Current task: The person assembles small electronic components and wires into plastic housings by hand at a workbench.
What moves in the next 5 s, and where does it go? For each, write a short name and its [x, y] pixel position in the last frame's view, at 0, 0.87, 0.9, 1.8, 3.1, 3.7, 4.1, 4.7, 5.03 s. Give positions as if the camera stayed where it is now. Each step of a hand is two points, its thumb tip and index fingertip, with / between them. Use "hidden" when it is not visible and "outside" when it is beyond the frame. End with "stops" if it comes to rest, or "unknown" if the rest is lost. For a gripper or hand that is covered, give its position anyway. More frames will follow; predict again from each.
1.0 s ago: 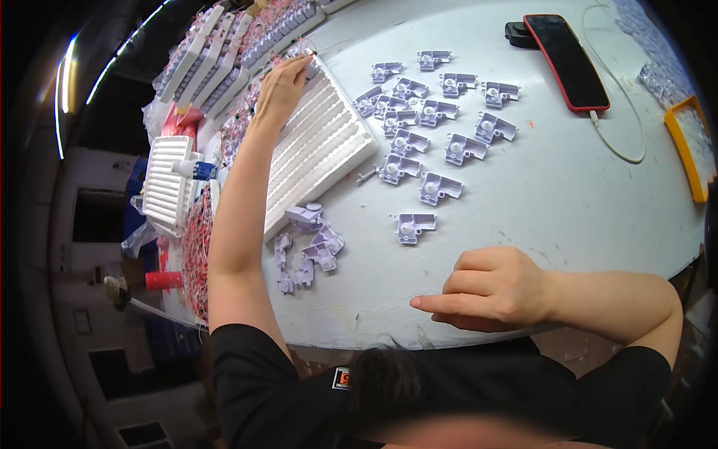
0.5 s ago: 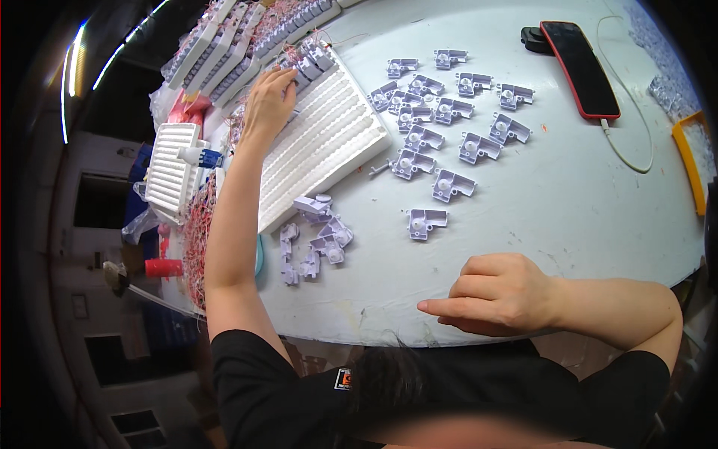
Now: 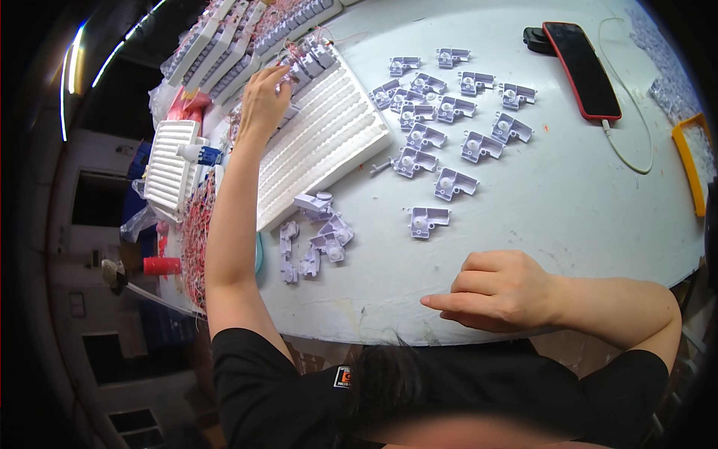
left hand: [286, 82]/[290, 66] [232, 202]/[229, 171] [240, 218]/[236, 191] [316, 297]/[301, 276] [234, 320]/[223, 309] [220, 300]/[219, 298] [224, 287]/[222, 276] [214, 300]/[210, 293] [199, 318]/[198, 313]
right hand: [449, 309]/[430, 303] [456, 300]/[433, 295] [456, 300]/[433, 294] [504, 155]/[496, 126] [475, 285]/[469, 253] [486, 271]/[476, 237] unknown

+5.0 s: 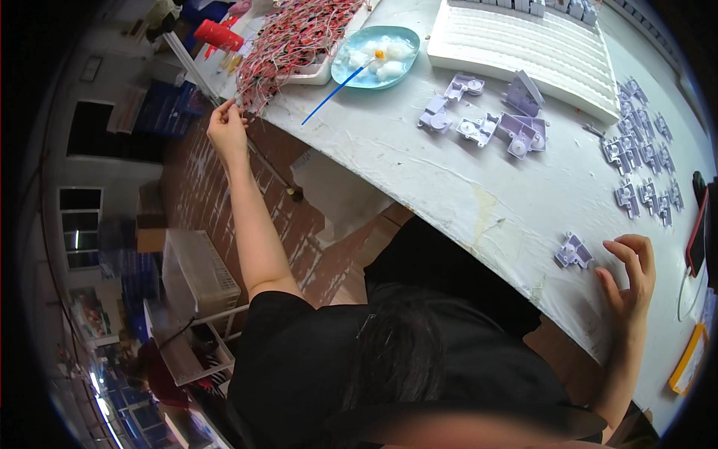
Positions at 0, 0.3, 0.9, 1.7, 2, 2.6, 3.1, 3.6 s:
bundle of red and white wires: [297, 39] [298, 43] [290, 44] [298, 35] [307, 31] [307, 27] [298, 27] [296, 33]
left hand: [232, 104]/[234, 99] [253, 101]/[255, 101] [287, 90]/[286, 88] [263, 96]/[266, 95] [296, 96]/[292, 82] [265, 81]/[269, 66] [256, 77]/[263, 68] [267, 95]/[271, 80]
right hand: [595, 270]/[611, 244] [597, 269]/[612, 242] [596, 267]/[610, 242] [594, 268]/[609, 243] [599, 284]/[617, 259] [295, 113]/[287, 118] [291, 60]/[283, 59] [292, 57]/[283, 57]

